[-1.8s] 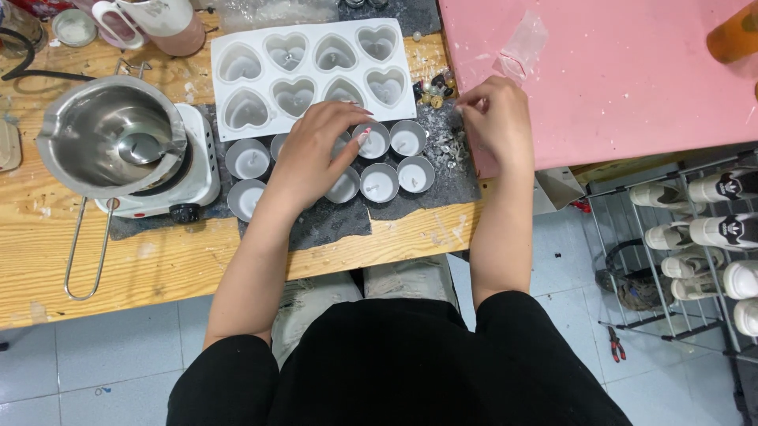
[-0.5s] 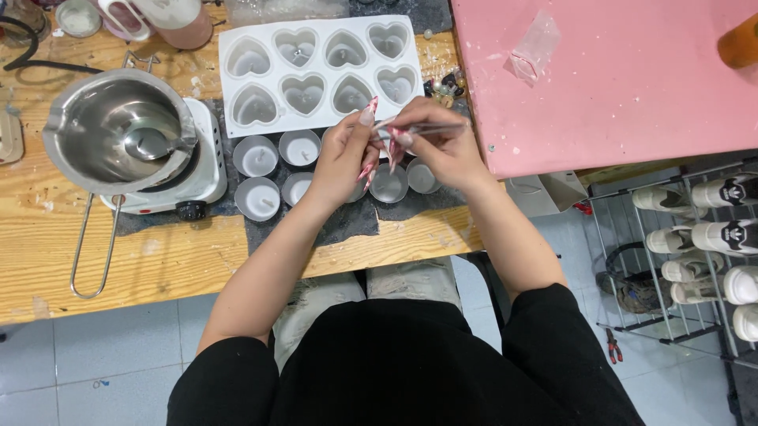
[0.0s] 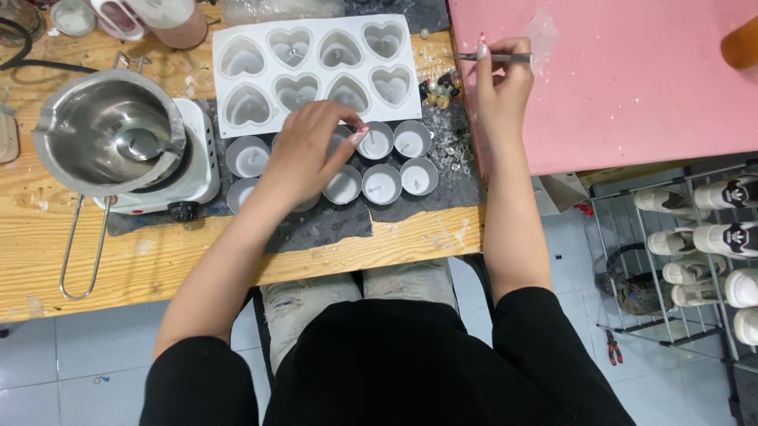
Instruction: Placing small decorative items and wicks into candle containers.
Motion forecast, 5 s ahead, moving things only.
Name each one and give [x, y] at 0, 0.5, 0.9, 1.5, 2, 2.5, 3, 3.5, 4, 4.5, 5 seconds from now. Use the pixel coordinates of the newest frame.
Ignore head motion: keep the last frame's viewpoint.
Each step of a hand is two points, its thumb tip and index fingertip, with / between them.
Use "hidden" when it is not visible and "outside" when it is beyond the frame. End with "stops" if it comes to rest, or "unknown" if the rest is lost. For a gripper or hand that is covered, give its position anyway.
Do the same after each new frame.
metal tweezers: [494, 57] [463, 4] [460, 9] [477, 17] [447, 33] [458, 35] [450, 55] [448, 56] [442, 59] [440, 63] [449, 61]
left hand: [356, 140]/[353, 121] [349, 154]/[349, 138] [351, 160]/[350, 143] [347, 156]/[344, 140] [350, 160]/[348, 143] [344, 160]/[344, 143] [341, 155]/[339, 144] [347, 163]/[345, 149] [358, 183]/[353, 146] [356, 178]/[351, 145] [354, 177]/[349, 146]
right hand: [483, 49]/[490, 53] [450, 6]/outside [446, 9]/[456, 5] [464, 11]/[472, 10] [437, 27]/[447, 28] [452, 22]/[458, 21] [449, 45]/[462, 23] [441, 56]/[452, 34] [430, 64]/[437, 42] [428, 71]/[433, 47] [434, 65]/[440, 48]

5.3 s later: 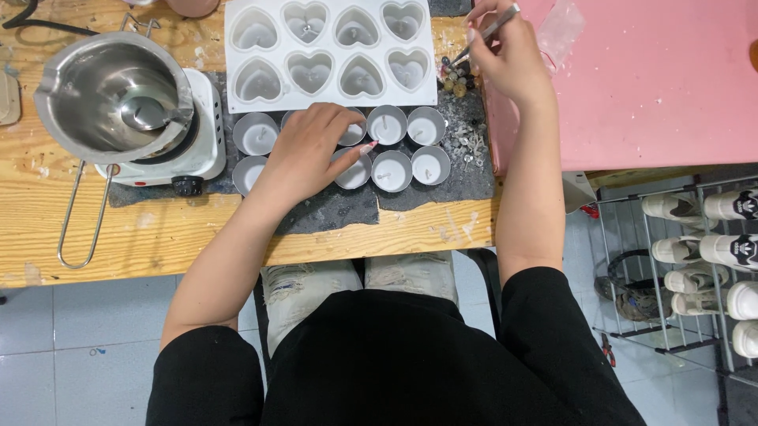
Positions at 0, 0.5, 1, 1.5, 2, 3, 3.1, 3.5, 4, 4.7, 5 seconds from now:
metal tweezers: [484, 35] [444, 115] [423, 126] [426, 121] [427, 119] [423, 121] [424, 121] [436, 112] [509, 54] [515, 58] [520, 69]
dark green triangular gem: [448, 63] [403, 123] [394, 128] stops
black square gem: hidden hidden hidden hidden hidden hidden hidden hidden [467, 67] [465, 68] [459, 81]
left hand: [365, 151]/[359, 122] [363, 152]/[361, 124] [370, 165]/[369, 127] [375, 169]/[373, 128] [377, 172]/[374, 131] [379, 174]/[376, 131] [378, 173]/[376, 131] [376, 172]/[377, 132] [376, 172]/[378, 131] [377, 173]/[378, 133] [380, 184]/[380, 137]
right hand: [472, 35]/[477, 22] [430, 116]/[434, 96] [410, 132]/[406, 105] [416, 126]/[414, 103] [415, 124]/[415, 100] [407, 126]/[403, 106] [408, 125]/[404, 105] [419, 113]/[423, 92] [504, 47]/[515, 34] [506, 51]/[517, 39] [510, 59]/[524, 47]

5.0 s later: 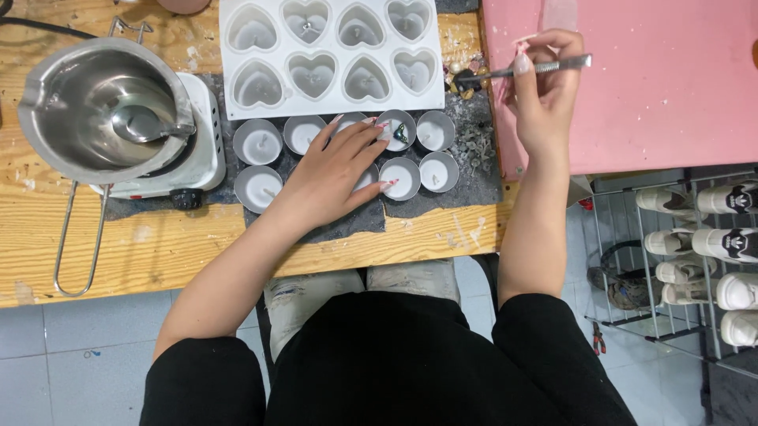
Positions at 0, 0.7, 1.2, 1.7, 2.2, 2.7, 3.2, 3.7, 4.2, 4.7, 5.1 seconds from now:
metal tweezers: [528, 70] [443, 163] [446, 167] [446, 167] [441, 169] [443, 171] [445, 164] [450, 161] [444, 175] [443, 174] [527, 73]
black square gem: [464, 80] [406, 165] stops
left hand: [385, 188]/[385, 140] [394, 207]/[398, 151] [396, 203]/[397, 153] stops
right hand: [519, 59]/[533, 47] [430, 165]/[440, 143] [435, 167]/[444, 148] [431, 168]/[441, 148] [430, 169]/[435, 155] [428, 172]/[434, 150] [434, 164]/[444, 141] [438, 161]/[450, 141] [428, 178]/[437, 165] [426, 178]/[438, 164] [523, 63]/[533, 57]

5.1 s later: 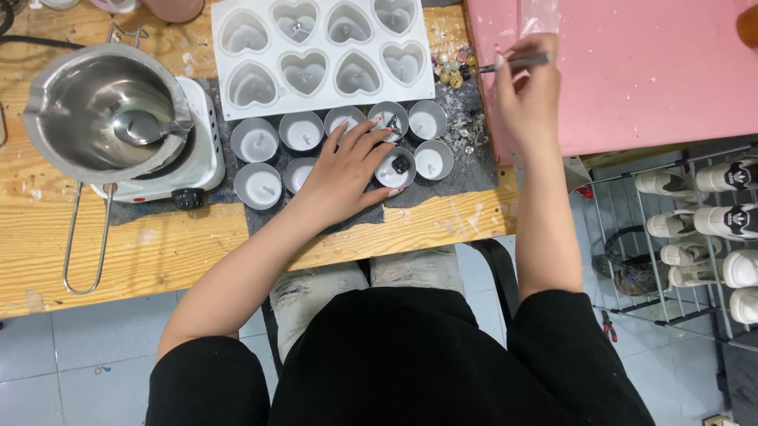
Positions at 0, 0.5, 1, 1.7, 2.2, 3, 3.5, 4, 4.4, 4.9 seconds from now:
metal tweezers: [512, 64] [486, 53] [512, 71] [465, 106] [458, 109] [464, 108] [493, 47] [481, 45] [517, 61] [466, 144]
small clear bead: hidden hidden [471, 76] [424, 107] stops
pale green bead: hidden hidden hidden hidden hidden hidden hidden hidden [473, 69] [426, 148]
left hand: [391, 194]/[389, 146] [393, 193]/[389, 144] [396, 191]/[389, 139] [403, 192]/[404, 139] [403, 192]/[405, 141] [407, 190]/[405, 141] [396, 188]/[399, 138] [395, 199]/[402, 144] [397, 192]/[403, 141] [425, 185]/[412, 137]
right hand: [507, 55]/[516, 48] [476, 49]/[492, 42] [496, 62]/[513, 58] [456, 104]/[469, 95] [451, 109]/[462, 97] [449, 111]/[461, 99] [490, 40]/[500, 35] [474, 40]/[491, 31] [504, 51]/[518, 44] [460, 139]/[476, 127]

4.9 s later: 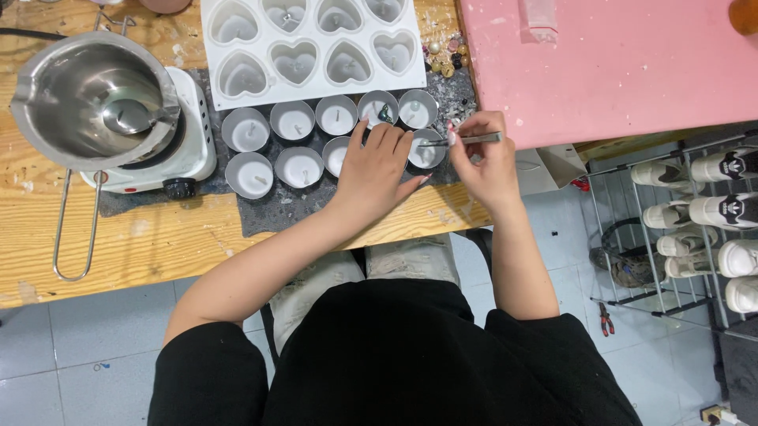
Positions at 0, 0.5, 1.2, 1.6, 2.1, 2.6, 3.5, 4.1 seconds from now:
metal tweezers: [461, 141] [461, 144] [453, 151] [519, 110] [469, 58] [474, 59] [364, 145] [368, 148]
yellow bead: hidden hidden hidden hidden hidden [433, 65] [328, 161] [329, 162]
left hand: [421, 182]/[406, 134] [421, 175]/[405, 136] [421, 174]/[407, 136] [421, 173]/[409, 134] [423, 177]/[411, 135] [423, 178]/[413, 131] [347, 188]/[326, 148] [347, 186]/[329, 160]
right hand: [455, 135]/[470, 123] [455, 140]/[469, 128] [445, 150]/[457, 136] [498, 101]/[518, 94] [460, 60]/[473, 45] [468, 58]/[480, 47] [355, 145]/[362, 131] [360, 152]/[365, 136]

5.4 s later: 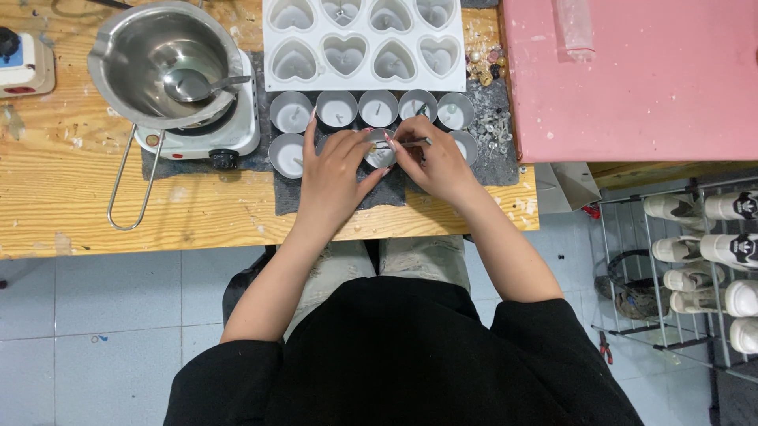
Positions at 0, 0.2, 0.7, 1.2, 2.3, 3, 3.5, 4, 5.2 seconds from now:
metal tweezers: [402, 143] [491, 109] [503, 58] [512, 55] [406, 101] [406, 100] [409, 100] [406, 103] [404, 106]
small black ornament: hidden hidden hidden [464, 67] [375, 114] stops
left hand: [382, 174]/[369, 147] [388, 170]/[370, 130] [415, 151]/[409, 120] [381, 139]/[365, 88] [377, 149]/[365, 107] [377, 148]/[364, 108] [376, 149]/[364, 108] [379, 151]/[369, 115] [376, 142]/[367, 117]
right hand: [394, 147]/[399, 136] [461, 103]/[474, 93] [496, 53]/[513, 49] [505, 45]/[522, 41] [396, 104]/[404, 87] stops

